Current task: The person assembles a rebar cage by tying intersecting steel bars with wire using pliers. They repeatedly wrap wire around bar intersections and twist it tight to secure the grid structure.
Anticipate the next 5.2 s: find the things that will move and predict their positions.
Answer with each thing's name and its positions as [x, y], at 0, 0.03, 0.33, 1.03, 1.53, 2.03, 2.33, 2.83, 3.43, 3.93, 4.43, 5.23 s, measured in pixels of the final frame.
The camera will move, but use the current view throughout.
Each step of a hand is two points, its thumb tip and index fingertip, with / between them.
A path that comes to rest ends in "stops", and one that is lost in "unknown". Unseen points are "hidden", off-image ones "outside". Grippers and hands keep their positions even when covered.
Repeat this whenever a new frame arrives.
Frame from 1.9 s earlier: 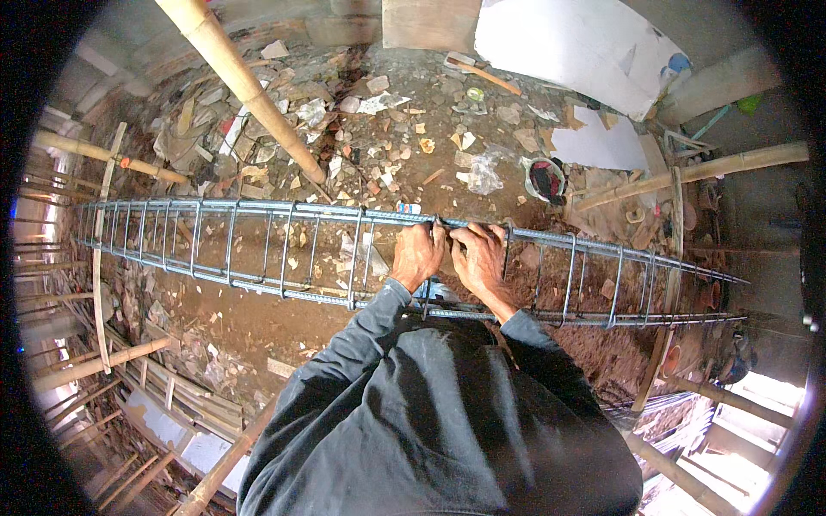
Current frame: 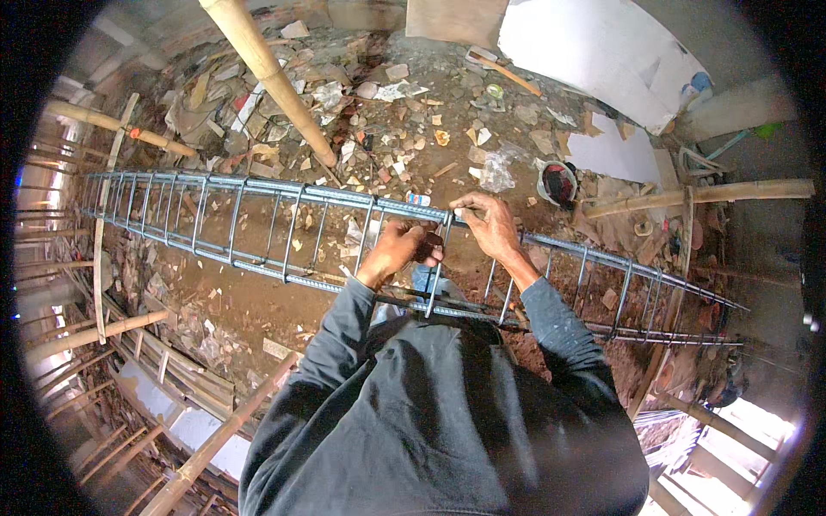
steel tying pliers with dark and orange handles: [521, 317] [521, 317] [521, 317] [521, 317] [521, 317] hidden hidden hidden [523, 319] [601, 316] [500, 206] [488, 185]
thin dark tie wire: [447, 219] [445, 219] [446, 216] [450, 194] [439, 202] hidden hidden hidden hidden hidden hidden hidden
left hand: [430, 226]/[437, 228] [425, 224]/[436, 224] [435, 227]/[439, 221] [454, 194]/[456, 187] [421, 186]/[410, 169] [460, 260]/[445, 253] [472, 275]/[450, 270] [469, 288]/[445, 267] [455, 288]/[433, 284] [456, 285]/[439, 273] [472, 256]/[431, 218] [468, 238]/[459, 200]
right hand: [459, 210]/[456, 205] [459, 208]/[457, 202] [457, 210]/[457, 205] [454, 205]/[451, 196] [461, 202]/[465, 177] [493, 224]/[512, 194] [530, 287]/[545, 277] [521, 313]/[540, 306] [531, 320]/[536, 316] [642, 309]/[626, 285] [519, 215]/[496, 184] [510, 190]/[479, 177]

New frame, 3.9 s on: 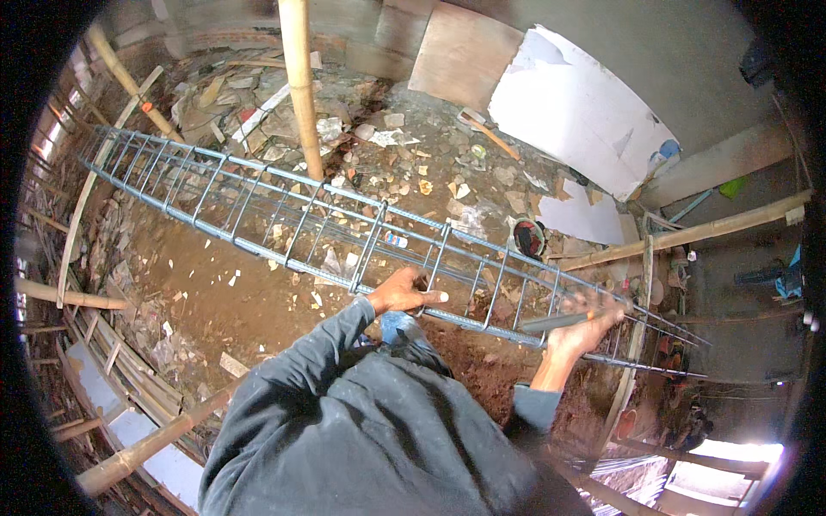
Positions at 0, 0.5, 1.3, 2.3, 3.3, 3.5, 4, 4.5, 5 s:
steel tying pliers with dark and orange handles: [578, 316] [495, 221] [482, 210] [478, 210] [480, 214] stops
left hand: [445, 296]/[426, 290] [459, 274]/[423, 241] [457, 259]/[451, 227] [460, 256]/[453, 229] [461, 256]/[453, 230] [460, 256]/[452, 230] [460, 256]/[447, 233] [504, 231]/[508, 187] [503, 212]/[495, 170]
right hand: [613, 309]/[597, 295] [507, 232]/[490, 207] [498, 218]/[472, 207] [497, 206]/[484, 201] [511, 200]/[499, 189] [516, 216]/[505, 207] [511, 194]/[485, 191] [515, 214]/[502, 207] [524, 221]/[510, 205]

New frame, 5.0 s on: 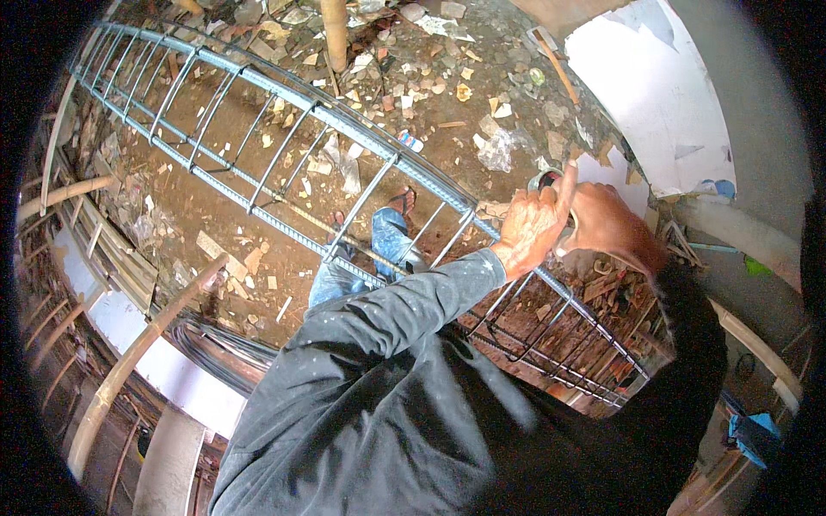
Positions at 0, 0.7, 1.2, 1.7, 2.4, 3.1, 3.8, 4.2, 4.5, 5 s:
steel tying pliers with dark and orange handles: [521, 210] [522, 209] [515, 208] [556, 201] [530, 211] [546, 222] [476, 315] [461, 371] [465, 393] [488, 410]
left hand: [548, 211]/[564, 160] [558, 219]/[577, 179] [558, 208]/[575, 172] [554, 222]/[564, 180] [491, 160]/[485, 135] [461, 193]/[464, 181] [493, 296]/[494, 301] [487, 371]/[485, 371] [500, 377]/[494, 368] [477, 357]/[479, 349]
right hand: [567, 235]/[560, 206] [574, 217]/[573, 192] [568, 245]/[571, 214] [571, 198]/[572, 187] [564, 232]/[564, 199] [553, 266]/[554, 255] [445, 347]/[445, 331] [435, 400]/[440, 375] [443, 419]/[460, 392] [482, 426]/[478, 409]

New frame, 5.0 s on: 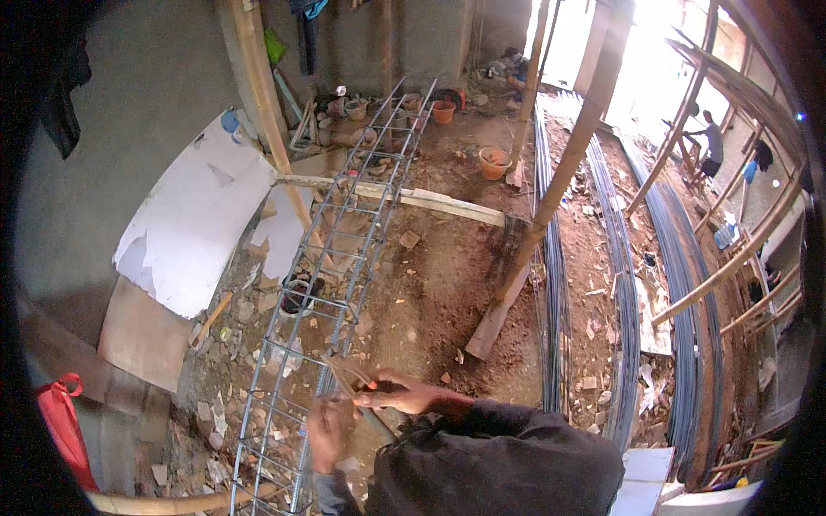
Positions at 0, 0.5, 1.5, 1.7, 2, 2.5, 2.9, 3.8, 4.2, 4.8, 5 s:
steel tying pliers with dark and orange handles: [361, 386] [372, 356] [326, 376] [318, 389] stops
thin dark tie wire: hidden hidden [330, 474] [322, 473] [318, 478] [335, 487] [323, 475] [329, 469] [321, 466] [309, 469] [308, 470]
left hand: [329, 408]/[328, 403] [361, 441]/[358, 440] [325, 478]/[326, 471] [316, 479]/[317, 473] [317, 480]/[318, 473] [331, 489]/[334, 483] [320, 481]/[322, 478] [315, 475]/[302, 474] [314, 475]/[302, 474] [291, 473]/[295, 470] [292, 476]/[298, 472]
right hand: [360, 400]/[359, 400] [372, 357]/[367, 358] [325, 393]/[321, 376] [326, 408]/[314, 382] [331, 483]/[316, 474] [340, 490]/[342, 485] [332, 475]/[332, 472] [353, 457]/[353, 454] [336, 460]/[336, 458] [319, 466]/[318, 464] [315, 468]/[315, 465]

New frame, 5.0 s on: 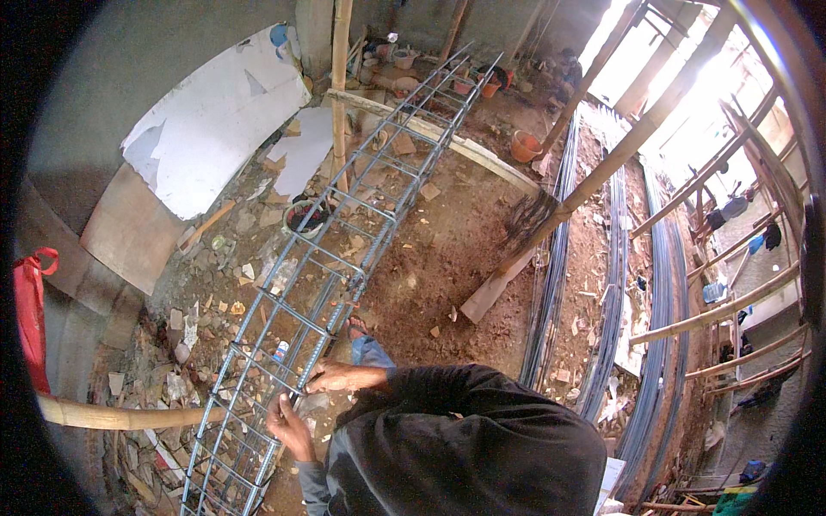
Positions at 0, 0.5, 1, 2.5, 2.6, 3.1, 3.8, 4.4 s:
thin dark tie wire: [298, 392] [309, 391] [311, 390] [316, 396] [315, 395] [313, 395] [311, 392] [310, 389]
left hand: [281, 397]/[287, 394] [298, 399]/[297, 397] [307, 396]/[301, 398] [308, 397]/[303, 393] [307, 400]/[303, 397] [312, 402]/[307, 390] [317, 404]/[309, 388] [318, 405]/[309, 389]
right hand: [307, 391]/[305, 389] [320, 382]/[317, 386] [318, 384]/[316, 385] [322, 395]/[323, 398] [324, 394]/[326, 398] [322, 396]/[320, 397] [325, 408]/[316, 397] [317, 388]/[315, 386]

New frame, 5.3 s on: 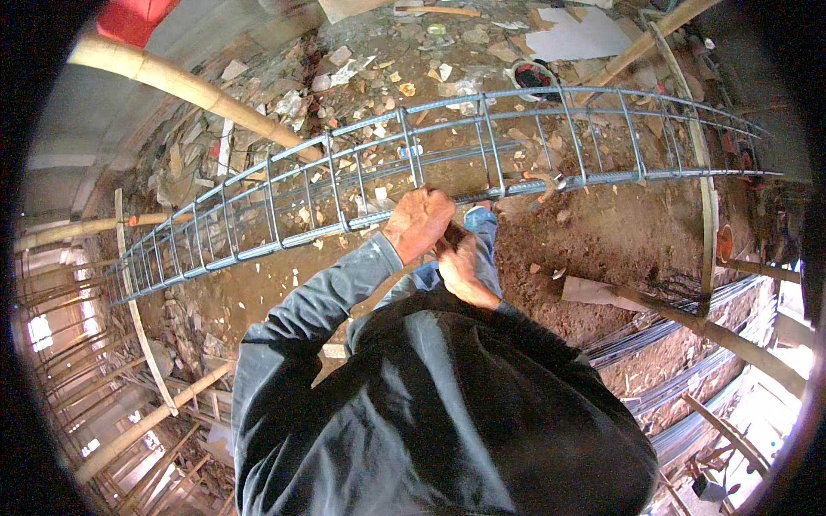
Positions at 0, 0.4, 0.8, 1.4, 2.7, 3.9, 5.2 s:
steel tying pliers with dark and orange handles: [546, 183] [546, 183] [601, 194] [485, 238] [460, 250] [436, 264] [424, 243]
thin dark tie wire: [447, 222] [393, 226] [412, 261] [453, 245] [450, 243] hidden hidden
left hand: [438, 217]/[435, 212] [402, 238]/[394, 240] [421, 274]/[415, 268] [463, 268]/[453, 231] [472, 251]/[472, 276] [447, 245]/[463, 260] [445, 240]/[438, 250]
right hand: [429, 228]/[427, 223] [530, 204]/[549, 202] [585, 200]/[588, 199] [488, 268]/[488, 241] [466, 272]/[479, 267] [433, 294]/[423, 290] [423, 264]/[434, 249]

